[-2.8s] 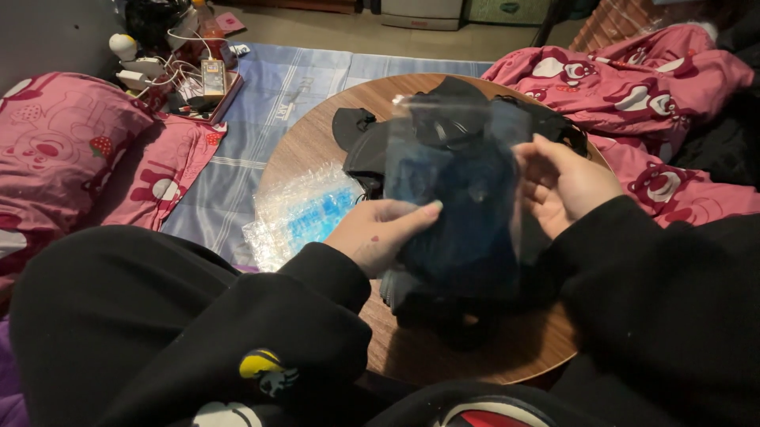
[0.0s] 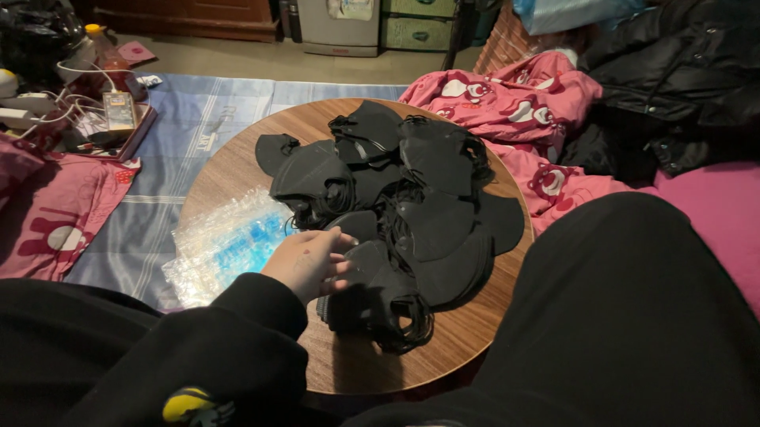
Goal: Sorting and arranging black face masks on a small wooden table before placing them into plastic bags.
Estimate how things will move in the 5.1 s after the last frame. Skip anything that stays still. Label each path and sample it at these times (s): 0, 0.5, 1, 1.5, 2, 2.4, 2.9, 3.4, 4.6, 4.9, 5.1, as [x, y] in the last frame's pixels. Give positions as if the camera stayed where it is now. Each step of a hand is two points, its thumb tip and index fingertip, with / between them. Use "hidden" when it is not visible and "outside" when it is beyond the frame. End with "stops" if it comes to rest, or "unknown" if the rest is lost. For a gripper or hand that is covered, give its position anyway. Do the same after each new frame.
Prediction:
stack of black face masks: [439, 154] [439, 154] [439, 154] [417, 134] [414, 143] [429, 118] [386, 240] [384, 241] [383, 232] stops
left hand: [341, 228]/[352, 240] [349, 237]/[355, 249] [340, 253]/[353, 267] [353, 254]/[363, 272] [355, 258]/[361, 276] [354, 256]/[360, 271] [336, 255]/[347, 263] [343, 257]/[348, 264] [376, 225]/[381, 246] [365, 226]/[372, 251] [365, 237]/[372, 261]

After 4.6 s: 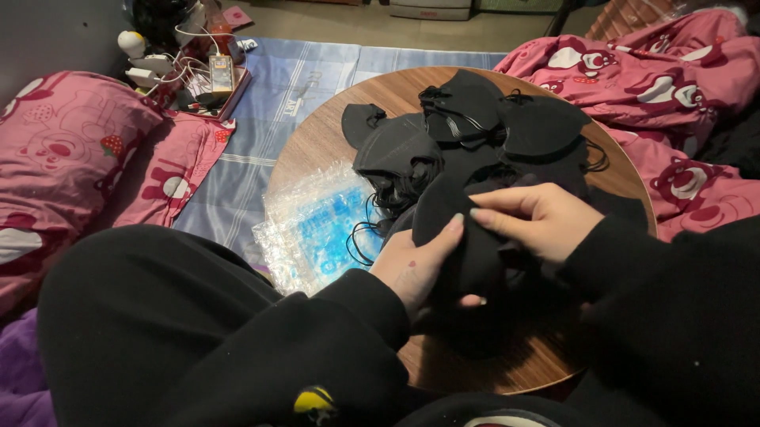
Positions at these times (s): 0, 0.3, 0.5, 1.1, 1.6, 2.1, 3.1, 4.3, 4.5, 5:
black folded face mask: [457, 237] [444, 235] [455, 243] [451, 245] [418, 221] [440, 244] [456, 264] [458, 269] [458, 269] [454, 257]
black folded face mask: hidden [490, 211] [488, 211] [522, 151] [469, 222] [463, 236] [469, 258] [466, 266] [467, 266] [461, 255]
black folded face mask: hidden hidden hidden hidden hidden hidden hidden [472, 215] [467, 213] [505, 176]
left hand: [475, 217]/[471, 238] [460, 216]/[460, 243] [458, 228]/[459, 254] [441, 223]/[457, 246] [433, 202]/[451, 223] [480, 214]/[472, 239] [470, 238]/[468, 264] [482, 240]/[467, 270] [481, 241]/[464, 269] [468, 220]/[461, 254]
right hand: [481, 216]/[468, 202] [481, 233]/[500, 194] [485, 244]/[503, 200] [558, 139]/[568, 132] [481, 201]/[478, 169] [472, 213]/[464, 189] [451, 228]/[431, 197] [484, 232]/[500, 209] [485, 224]/[499, 212] [531, 168]/[542, 155]

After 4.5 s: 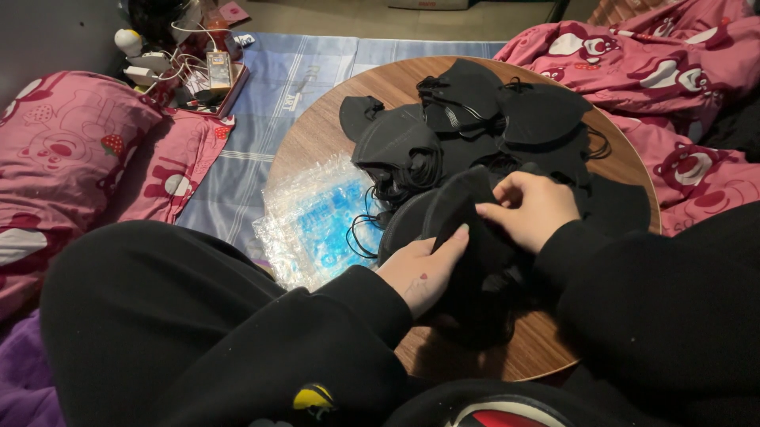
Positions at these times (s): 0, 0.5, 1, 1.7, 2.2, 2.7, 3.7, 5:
black folded face mask: [458, 259] [454, 247] [416, 215] [444, 242] [448, 251] [391, 204] [395, 206] [419, 220]
black folded face mask: [468, 204] [505, 166] [460, 216] [463, 232] [462, 245] [396, 202] [398, 204] [424, 218]
black folded face mask: hidden hidden hidden hidden hidden [466, 214] [478, 210] [495, 139]
left hand: [480, 229]/[464, 258] [467, 209]/[462, 244] [452, 183]/[458, 221] [468, 214]/[466, 240] [468, 227]/[470, 257] [381, 176]/[384, 207] [376, 181]/[392, 205] [395, 194]/[422, 212]
right hand: [486, 215]/[500, 203] [531, 157]/[542, 145] [471, 200]/[471, 170] [461, 207]/[453, 171] [446, 214]/[429, 187] [476, 204]/[479, 183] [503, 208]/[512, 196] [538, 129]/[537, 100]

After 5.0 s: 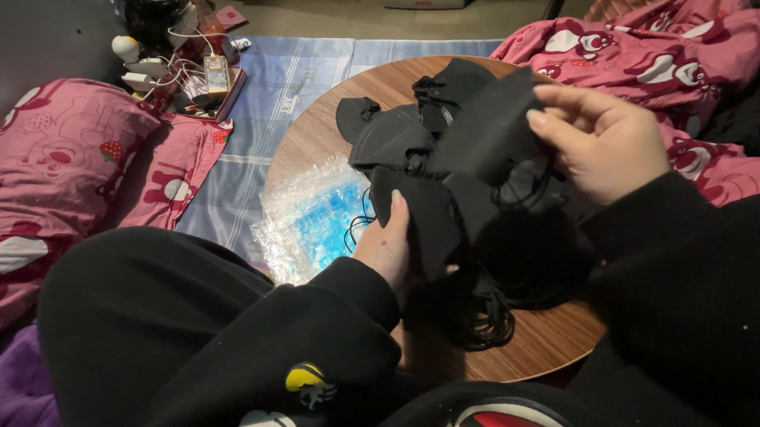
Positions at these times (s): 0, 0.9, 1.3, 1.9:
black folded face mask: [418, 219] [428, 231] [446, 248] [414, 217]
black folded face mask: [493, 136] [452, 219] [462, 243] [426, 214]
left hand: [393, 194]/[420, 211] [461, 194]/[461, 226] [457, 220]/[457, 247] [411, 177]/[415, 227]
right hand: [536, 125]/[535, 97] [479, 201]/[465, 178] [451, 214]/[431, 169] [473, 218]/[463, 173]

